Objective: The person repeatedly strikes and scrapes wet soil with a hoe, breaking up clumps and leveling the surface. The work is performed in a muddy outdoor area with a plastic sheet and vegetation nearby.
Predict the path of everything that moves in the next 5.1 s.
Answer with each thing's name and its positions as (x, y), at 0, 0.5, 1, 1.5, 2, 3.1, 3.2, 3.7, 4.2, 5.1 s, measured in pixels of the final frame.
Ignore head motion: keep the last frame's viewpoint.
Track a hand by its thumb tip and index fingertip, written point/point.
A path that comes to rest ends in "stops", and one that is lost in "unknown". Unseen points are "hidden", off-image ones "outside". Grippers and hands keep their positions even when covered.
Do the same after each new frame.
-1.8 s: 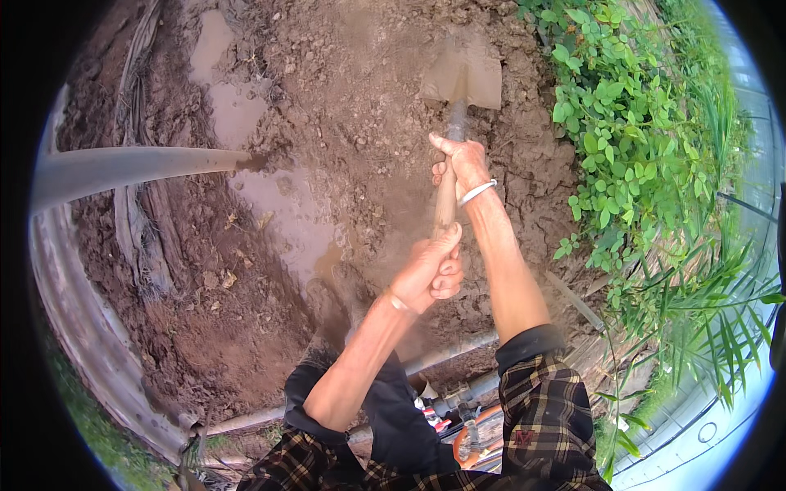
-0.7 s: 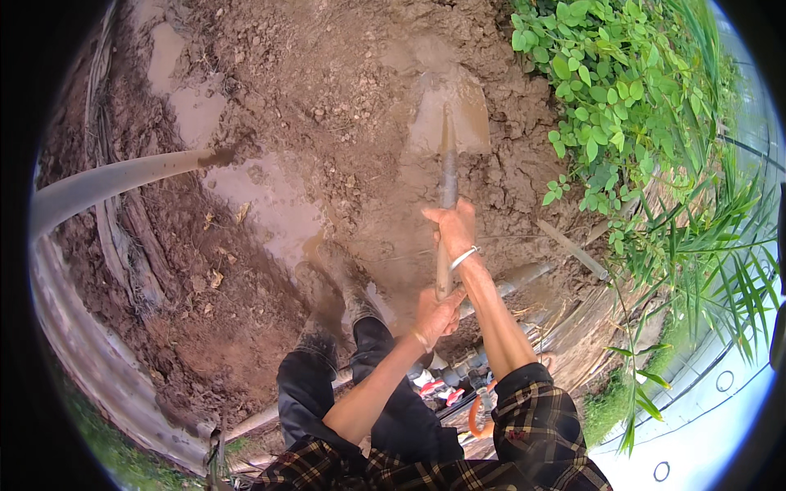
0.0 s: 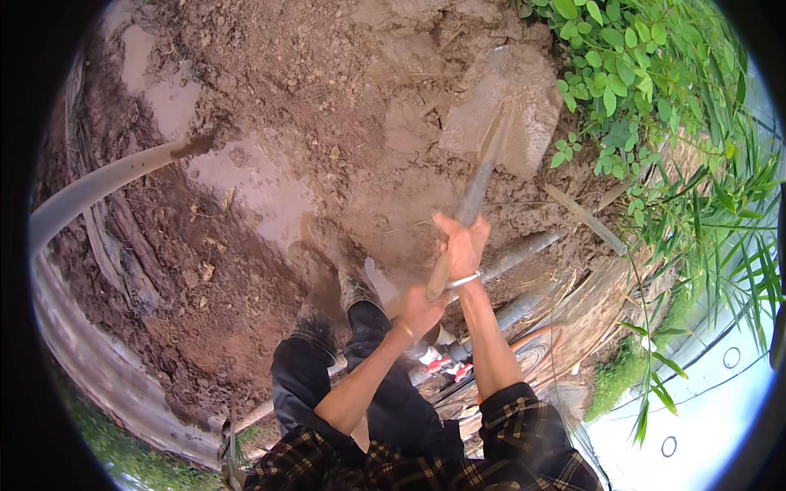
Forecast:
short wooden-handled shovel: (479, 182) (473, 197) (449, 233) (303, 242) (241, 158) (201, 131) (193, 127) (191, 129) (227, 164) (230, 140)
left hand: (453, 289)/(445, 296) (430, 296)/(423, 299) (390, 315)/(382, 310) (362, 322)/(364, 336) (267, 225)/(280, 242) (205, 194)/(221, 211) (194, 187)/(210, 206) (187, 177)/(200, 195) (230, 205)/(241, 225) (269, 174)/(283, 168)
right hand: (440, 214)/(450, 216) (434, 219)/(445, 223) (405, 240)/(414, 249) (300, 267)/(308, 263) (250, 176)/(257, 173) (203, 149)/(211, 149) (199, 145)/(205, 145) (196, 143)/(202, 143) (234, 175)/(252, 178) (186, 85)/(201, 71)

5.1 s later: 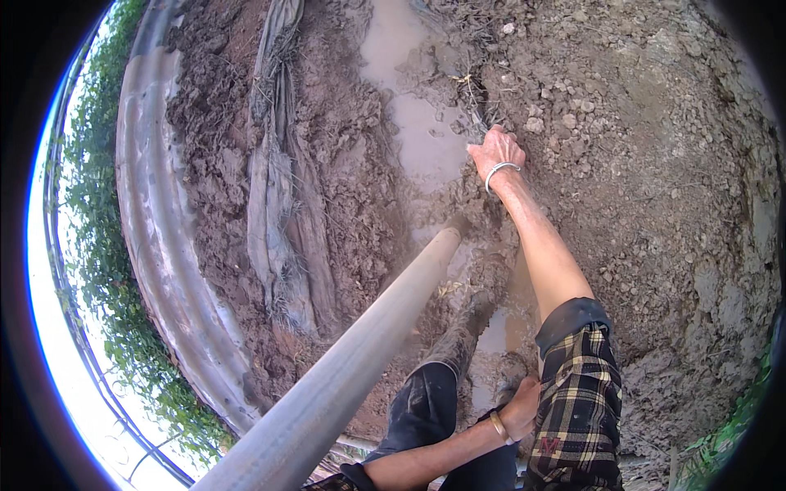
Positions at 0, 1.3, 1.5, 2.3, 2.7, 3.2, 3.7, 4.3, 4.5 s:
short wooden-handled shovel: (522, 295) (546, 287) (546, 284) (546, 290) (530, 305) (516, 308) (512, 300) (507, 272) (502, 254)
gray frayed plastic sheet: (473, 86) outside outside outside stops
left hand: (553, 382)/(568, 387) (583, 347)/(572, 372) (586, 350)/(576, 370) (583, 352)/(575, 370) (549, 368)/(545, 380) (514, 379)/(514, 399) (495, 372)/(496, 390) (500, 333)/(503, 354) (503, 315)/(507, 338)
right hand: (472, 146)/(495, 140) (712, 61)/(706, 60) (712, 62)/(709, 60) (628, 250)/(630, 243) (519, 307)/(520, 315) (500, 325)/(500, 329) (495, 316)/(499, 327) (492, 288)/(497, 299) (488, 270)/(494, 281)

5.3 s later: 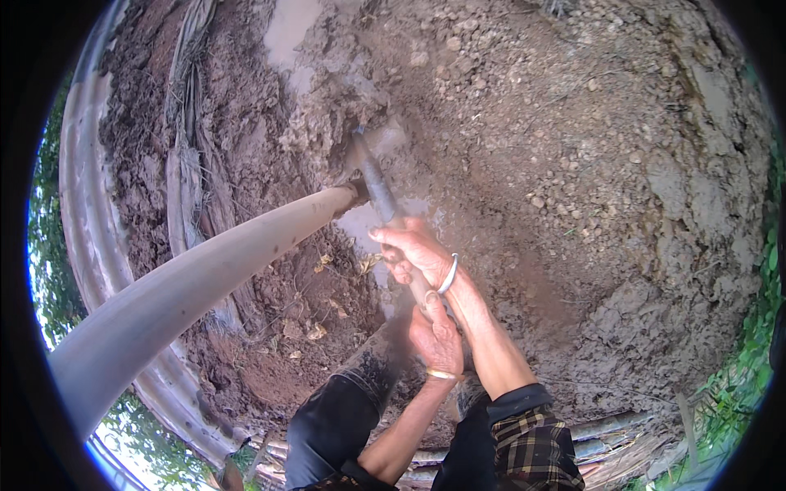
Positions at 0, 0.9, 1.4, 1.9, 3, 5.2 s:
short wooden-handled shovel: (382, 200) hidden hidden hidden (507, 370) (235, 344)
left hand: (431, 293)/(442, 309) (389, 446)/(390, 441) (398, 451)/(399, 450) (399, 445)/(405, 448) (429, 483)/(435, 484) (251, 435)/(277, 444)
right hand: (373, 234)/(387, 240) (759, 131)/(767, 147) (752, 205)/(753, 233) (752, 98)/(747, 126) (486, 391)/(498, 387) (253, 365)/(264, 364)

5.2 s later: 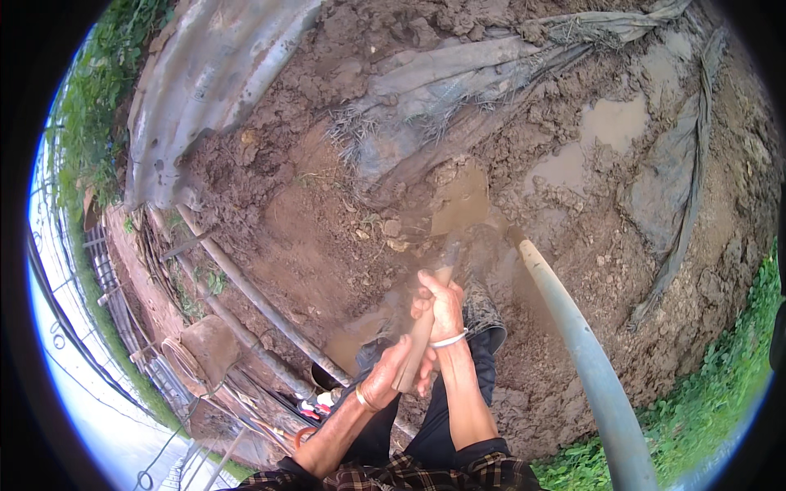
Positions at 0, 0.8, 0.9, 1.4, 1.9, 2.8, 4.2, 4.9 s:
short wooden-handled shovel: (447, 261) (457, 252) (460, 250) (492, 233) (487, 234) (482, 240) (533, 190) (448, 266)
left hand: (403, 334)/(432, 358) (429, 306)/(415, 296) (437, 302)/(424, 297) (467, 302)/(461, 301) (472, 305)/(460, 297) (466, 329)/(454, 322) (490, 262)/(484, 250) (427, 340)/(427, 344)
right hand: (421, 271)/(428, 278) (441, 244)/(441, 247) (445, 243)/(446, 246) (474, 234)/(474, 239) (473, 233)/(475, 239) (469, 250)/(472, 258) (524, 184)/(524, 195) (436, 272)/(436, 280)

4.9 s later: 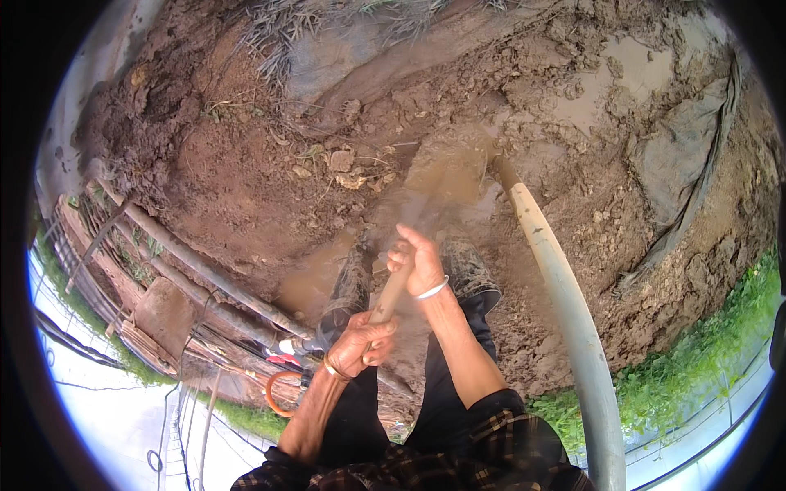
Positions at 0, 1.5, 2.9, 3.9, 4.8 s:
short wooden-handled shovel: (419, 218) (430, 172) (412, 184) (448, 207) (458, 197)
long bunched gray plastic sheet: (356, 43) (356, 43) outside outside outside
left hand: (393, 324)/(394, 326) (352, 302)/(381, 307) outside (321, 55)/(295, 63) (306, 66)/(285, 80)
right hand: (402, 225)/(403, 232) (382, 198)/(397, 202) (356, 210)/(372, 226) (413, 229)/(428, 235) (427, 211)/(438, 223)

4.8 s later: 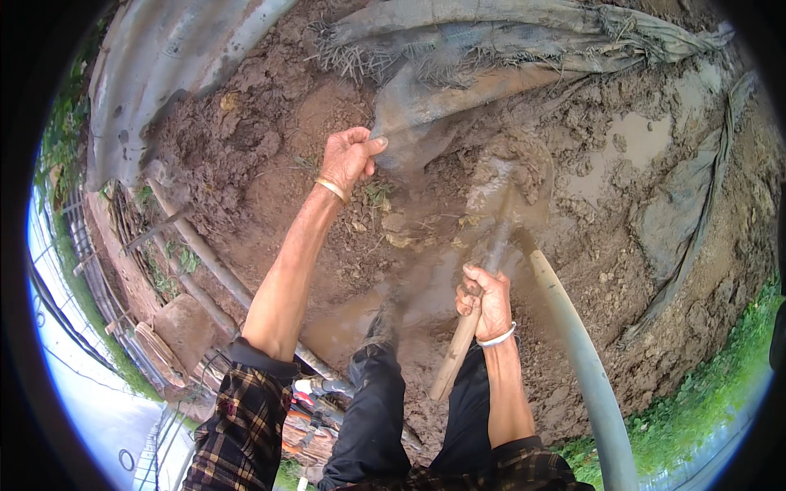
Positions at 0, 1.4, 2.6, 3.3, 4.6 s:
short wooden-handled shovel: (494, 255) (555, 238) (549, 225) (533, 227) (584, 198)
long bunched gray plastic sheet: (491, 61) (527, 35) (548, 53) stops
left hand: (387, 140)/(371, 148) (393, 63)/(395, 47) (565, 234)/(564, 230) (539, 256)/(535, 249) (564, 249)/(555, 245)
right hand: (470, 265)/(477, 275) (553, 217)/(551, 224) (522, 210)/(519, 213) (501, 212)/(497, 217) (565, 188)/(560, 196)

